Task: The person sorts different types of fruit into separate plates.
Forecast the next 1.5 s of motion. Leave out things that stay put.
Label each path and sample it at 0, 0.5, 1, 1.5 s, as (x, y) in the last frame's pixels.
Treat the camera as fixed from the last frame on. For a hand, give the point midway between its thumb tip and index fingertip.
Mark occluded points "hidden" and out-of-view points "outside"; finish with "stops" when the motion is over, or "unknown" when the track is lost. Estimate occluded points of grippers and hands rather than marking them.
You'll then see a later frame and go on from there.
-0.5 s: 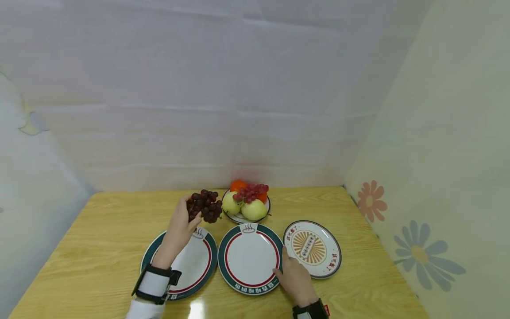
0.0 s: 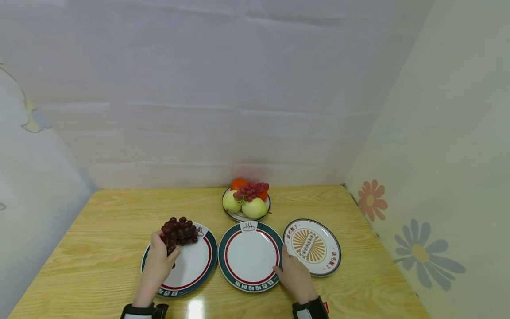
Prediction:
dark purple grape bunch: (177, 234) (174, 238) (163, 242) (163, 242)
left hand: (173, 242) (167, 255) (199, 219) (258, 189)

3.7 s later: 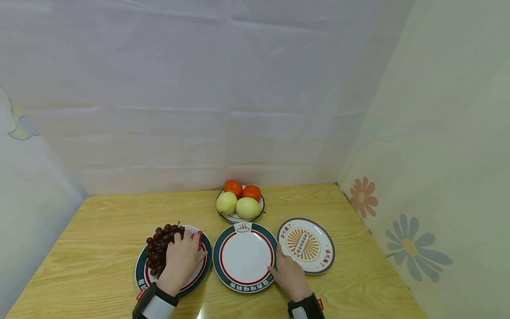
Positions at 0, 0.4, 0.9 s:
red grape bunch: (198, 243) (187, 251) (172, 262)
left hand: (207, 245) (231, 207) (240, 204)

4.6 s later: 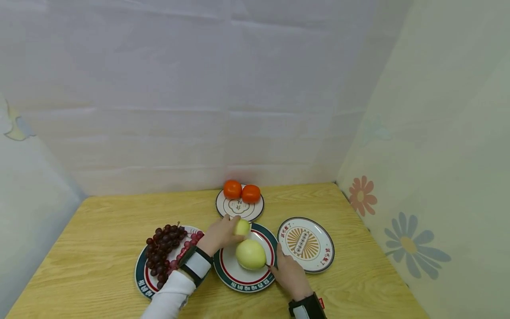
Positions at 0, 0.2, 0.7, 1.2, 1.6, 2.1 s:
left hand: (248, 228) (248, 231) (225, 240) (220, 268) (221, 265) (223, 265)
right hand: (279, 258) (279, 258) (279, 257) (279, 257) (281, 229) (261, 194)

